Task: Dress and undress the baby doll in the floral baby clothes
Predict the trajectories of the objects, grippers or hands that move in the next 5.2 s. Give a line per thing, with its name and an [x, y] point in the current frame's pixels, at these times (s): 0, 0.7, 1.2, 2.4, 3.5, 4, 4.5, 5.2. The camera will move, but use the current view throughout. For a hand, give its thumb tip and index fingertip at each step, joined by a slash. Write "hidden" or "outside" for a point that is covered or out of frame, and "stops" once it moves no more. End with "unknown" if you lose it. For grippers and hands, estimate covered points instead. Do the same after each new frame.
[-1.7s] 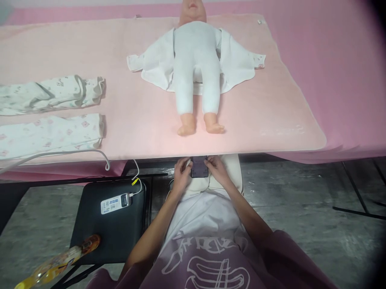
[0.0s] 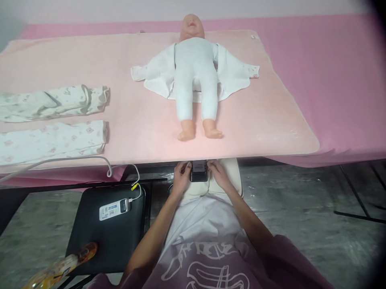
black smartphone: [199, 171] [196, 174] [192, 177] [176, 187] [107, 236] hidden hidden hidden
baby doll with white body: [196, 71] [196, 71] [196, 71] [196, 71] [196, 71] [196, 71] [196, 83] [210, 75]
baby shirt with pink floral print: [224, 75] [224, 75] [224, 75] [224, 75] [224, 75] [224, 75] [212, 73] [190, 85]
left hand: [192, 164]/[192, 163] [190, 168]/[189, 163] [186, 173]/[185, 168] [170, 189]/[169, 181] unknown
right hand: [209, 163]/[207, 166] [206, 157]/[206, 164] [201, 161]/[202, 164] [189, 166]/[189, 172] [199, 175]/[197, 181] [231, 160]/[225, 159] [154, 60]/[164, 59] [189, 37]/[192, 33]

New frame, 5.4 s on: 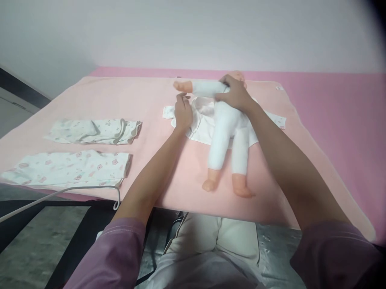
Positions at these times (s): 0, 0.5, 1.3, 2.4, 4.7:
baby doll with white body: [231, 122] [225, 123] [218, 123] [218, 122] outside
baby shirt with pink floral print: [208, 122] [225, 130] [240, 129] [242, 127] [223, 123]
left hand: [184, 97]/[186, 93] [228, 97]/[226, 91] [241, 108]/[238, 93] [213, 98]/[206, 95] [220, 126]/[213, 121]
right hand: [217, 95]/[219, 87] [241, 105]/[239, 100] [252, 116]/[254, 113] unknown

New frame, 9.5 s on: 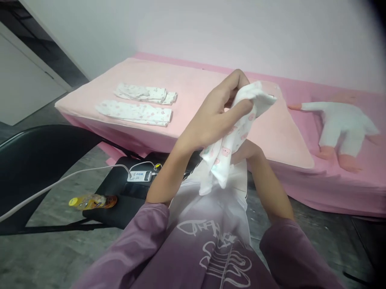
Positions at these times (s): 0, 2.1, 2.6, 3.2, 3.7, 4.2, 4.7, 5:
baby shirt with pink floral print: [232, 136] [133, 111] stops
baby shirt with green floral print: [142, 93] [141, 93] [151, 53] [251, 164] [238, 159] [234, 168] [242, 173] [245, 162]
left hand: [250, 103]/[244, 105] [143, 86]/[133, 85] [151, 55]/[149, 52] [253, 175]/[244, 168] [234, 171]/[235, 157] [233, 169]/[228, 166] [219, 164]/[216, 163] [209, 138]/[203, 138]

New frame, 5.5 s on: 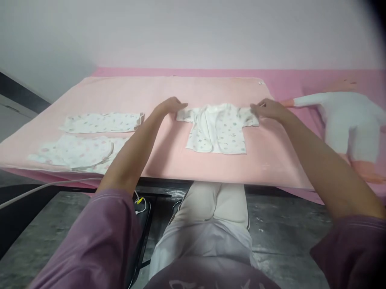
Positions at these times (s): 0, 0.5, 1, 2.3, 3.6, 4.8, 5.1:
baby shirt with green floral print: [217, 128] [216, 118] [218, 118] [219, 118] [218, 119] [216, 122] [216, 122]
right hand: [250, 107]/[257, 110] [253, 103]/[257, 99] [214, 134]/[220, 136] [206, 130]/[212, 132] [181, 139]/[173, 132] unknown

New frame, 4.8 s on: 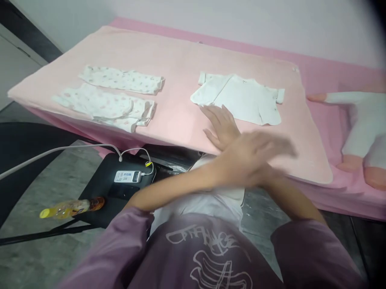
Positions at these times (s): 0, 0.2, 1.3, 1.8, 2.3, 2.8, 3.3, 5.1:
black smartphone: [125, 193] [125, 193] hidden [125, 189] [133, 182] [127, 185] hidden [133, 181]
left hand: [266, 166]/[266, 156] [211, 209]/[219, 205] unknown

